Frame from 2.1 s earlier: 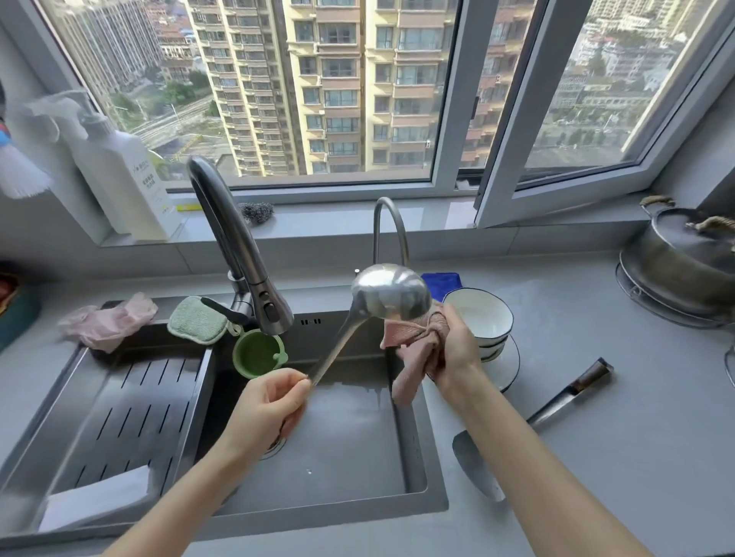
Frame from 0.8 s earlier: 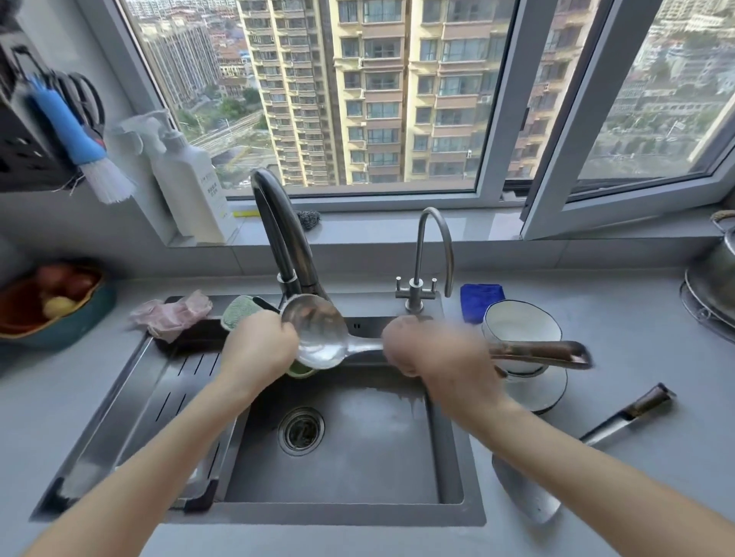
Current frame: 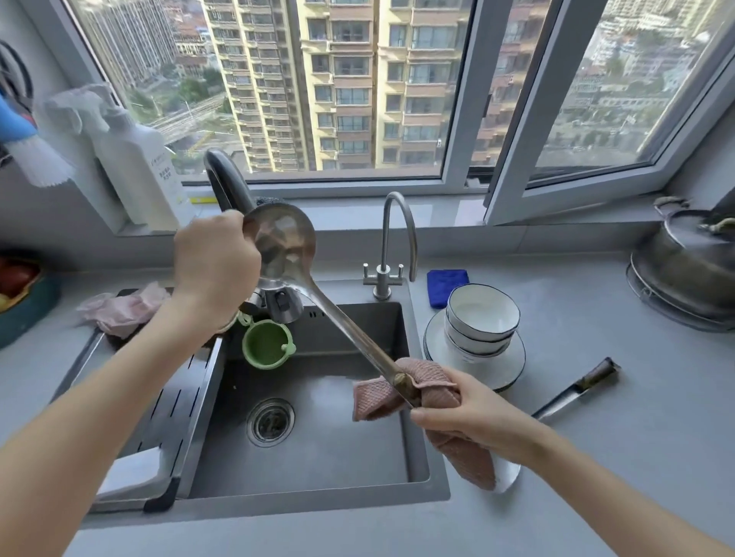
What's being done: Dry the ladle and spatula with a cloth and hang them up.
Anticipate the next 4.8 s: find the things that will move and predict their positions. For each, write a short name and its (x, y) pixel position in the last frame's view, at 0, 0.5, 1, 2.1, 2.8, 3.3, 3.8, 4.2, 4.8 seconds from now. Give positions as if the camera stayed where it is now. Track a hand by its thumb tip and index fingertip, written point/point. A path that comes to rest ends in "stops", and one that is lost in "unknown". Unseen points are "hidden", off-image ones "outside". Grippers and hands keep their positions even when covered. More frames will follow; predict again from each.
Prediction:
steel ladle with wooden handle: (348, 327) (366, 304) (400, 353) (379, 338) (408, 323) (467, 282) outside outside outside
dusty pink drying cloth: (434, 396) (464, 392) (386, 295) (421, 268) (525, 287) (538, 310) (703, 358) outside outside
left hand: (238, 224)/(234, 238) (270, 193)/(262, 216) (363, 224)/(369, 223) (345, 358)/(344, 383) (388, 339)/(384, 365) (449, 286)/(435, 313) (701, 285)/(662, 263) outside outside
right hand: (410, 416)/(397, 375) (453, 321)/(437, 350) (384, 249)/(385, 264) (418, 290)/(411, 260) (528, 250)/(513, 247) (539, 282)/(555, 272) (695, 327)/(694, 306) outside outside

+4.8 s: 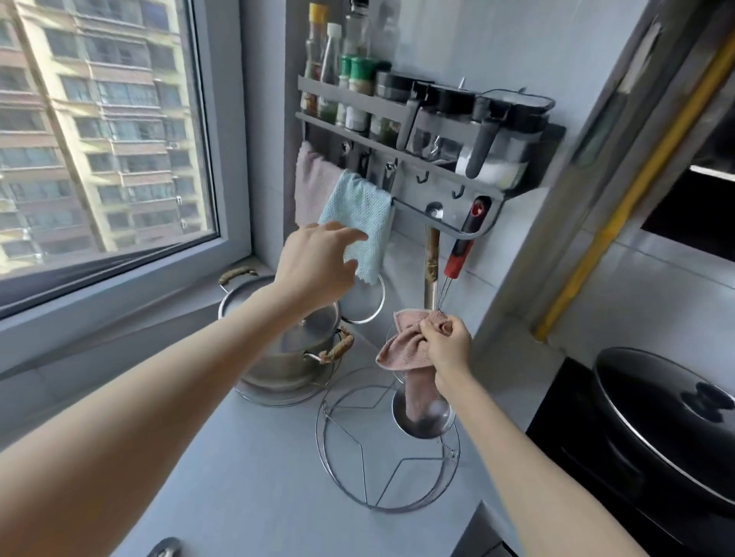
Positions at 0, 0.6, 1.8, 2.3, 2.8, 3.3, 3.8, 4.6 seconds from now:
steel ladle with wooden handle: (431, 299) (410, 261) (382, 334) (382, 334) hidden hidden hidden hidden
steel spatula with wooden handle: (164, 548) (164, 548) (164, 548) outside hidden hidden hidden hidden
dusty pink drying cloth: (411, 350) (394, 312) outside outside hidden hidden hidden hidden
left hand: (355, 254)/(367, 227) (346, 233)/(357, 208) outside outside unknown
right hand: (423, 322)/(428, 323) (406, 285)/(410, 279) (196, 539)/(207, 524) outside unknown

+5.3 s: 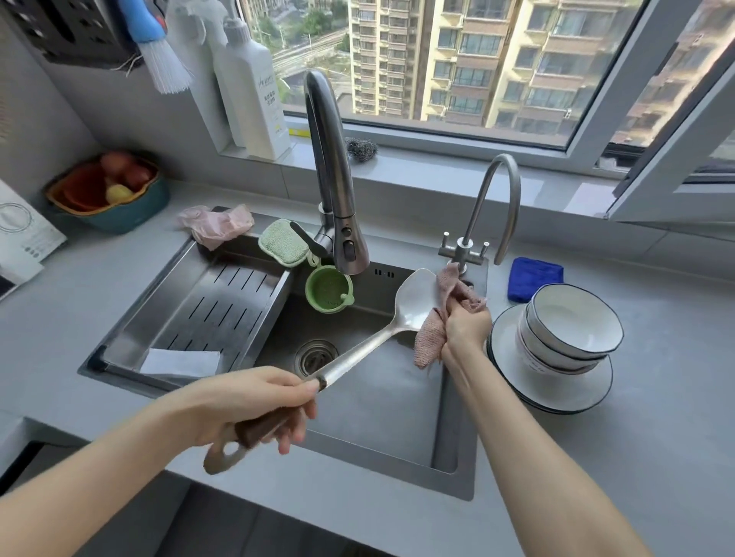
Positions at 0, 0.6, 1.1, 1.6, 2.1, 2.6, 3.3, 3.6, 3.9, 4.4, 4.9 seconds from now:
steel spatula with wooden handle: (348, 361) (328, 349) (326, 375) (333, 373) (331, 370) (355, 368) (382, 323) (436, 371) (439, 328) (531, 381) outside
dusty pink drying cloth: (444, 312) (448, 306) (368, 351) (449, 306) (439, 347) (415, 373) (445, 319) (438, 289) (457, 348) (612, 430) outside
left hand: (327, 380)/(314, 417) (318, 357)/(307, 384) (338, 362)/(324, 379) (326, 370)/(317, 385) (323, 372)/(316, 392) (354, 369)/(341, 379) (373, 332)/(375, 352) (420, 313)/(422, 335) (370, 208)/(389, 287) (427, 317)/(423, 313) (599, 331)/(598, 325)
right hand: (441, 293)/(450, 290) (456, 301)/(466, 280) (373, 342)/(387, 327) (484, 295)/(457, 267) (445, 374)/(419, 297) (395, 356)/(416, 336) (486, 286)/(470, 290) (444, 268)/(453, 258) (479, 341)/(449, 318) (660, 436)/(622, 383) outside

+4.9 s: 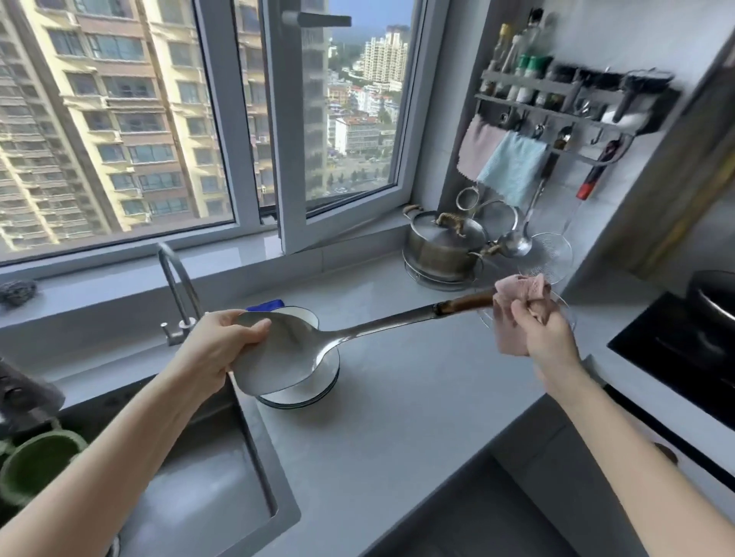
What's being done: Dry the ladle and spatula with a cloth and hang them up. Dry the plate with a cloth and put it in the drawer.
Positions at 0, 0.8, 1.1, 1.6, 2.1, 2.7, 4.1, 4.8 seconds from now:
steel spatula with wooden handle: (385, 324) (561, 264) (611, 262) (601, 238) (562, 243) (561, 216) (580, 190) hidden
dusty pink drying cloth: (517, 310) (625, 317) (607, 280) (593, 236) (550, 239) (553, 211) (554, 247) (446, 343)
left hand: (273, 323)/(274, 321) (483, 293)/(481, 291) (524, 284)/(525, 285) (531, 280)/(530, 288) (521, 228)/(524, 226) (536, 189)/(540, 183) (512, 204)/(516, 192) (426, 332)/(417, 329)
right hand: (513, 297)/(515, 287) (625, 295)/(622, 269) (614, 236)/(609, 246) (616, 214)/(621, 210) (554, 225)/(556, 221) (562, 190)/(562, 187) (554, 221)/(556, 218) (458, 342)/(458, 337)

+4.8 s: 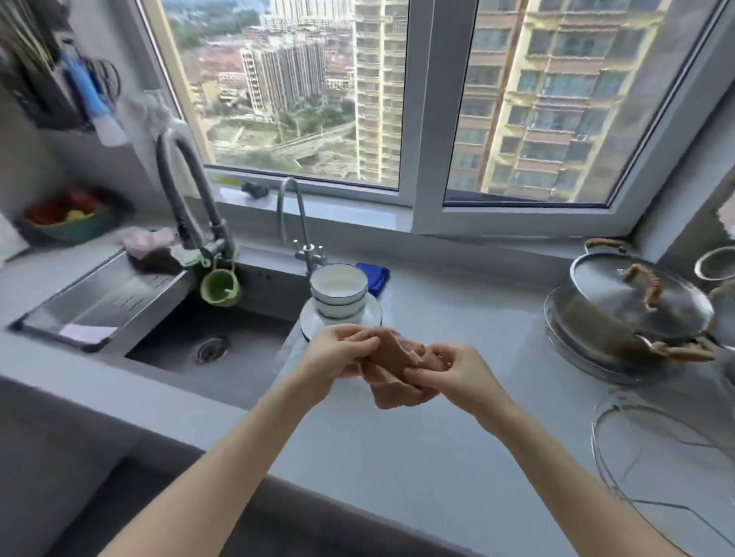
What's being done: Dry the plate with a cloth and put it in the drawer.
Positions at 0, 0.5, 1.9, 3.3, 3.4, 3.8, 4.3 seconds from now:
dusty pink drying cloth: (396, 370) (235, 308) (228, 298) (232, 304) (237, 311) (243, 316) (247, 292)
left hand: (382, 344)/(383, 337) (236, 291)/(239, 285) (256, 283)/(242, 288) (257, 286)/(239, 288) (258, 296)/(245, 296) (261, 303)/(251, 306) (238, 290)/(248, 290)
right hand: (403, 377)/(413, 375) (244, 295)/(267, 296) (205, 318)/(219, 302) (217, 324)/(227, 311) (223, 331)/(231, 318) (222, 333)/(230, 323) (231, 290)/(232, 292)

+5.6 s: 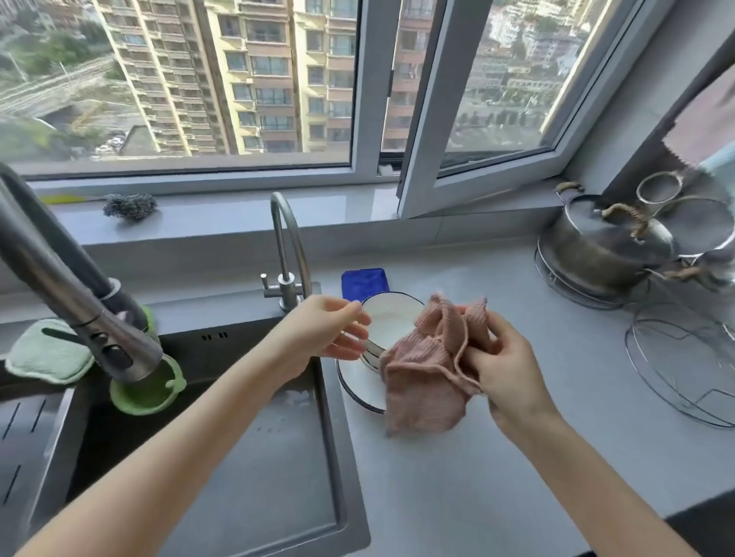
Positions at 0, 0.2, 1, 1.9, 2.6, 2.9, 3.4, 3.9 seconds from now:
dusty pink drying cloth: (431, 368) (501, 336) (507, 297) (388, 314) (395, 387) (369, 420) (421, 445) (388, 501)
white bowl with dark rim: (390, 318) (390, 318) (407, 305) (386, 313) (387, 357) (384, 359) (410, 402) (382, 452)
left hand: (361, 305)/(369, 326) (375, 319)/(355, 341) (366, 298)/(393, 279) (364, 259)/(396, 271) (379, 303)/(399, 329) (371, 320)/(384, 340) (403, 395)/(415, 364) (428, 414)/(416, 433)
right hand: (451, 349)/(443, 318) (513, 319)/(507, 282) (520, 288)/(516, 254) (393, 332)/(365, 301) (388, 430)/(367, 389) (361, 418)/(336, 383) (393, 447)/(383, 421) (384, 495)/(352, 485)

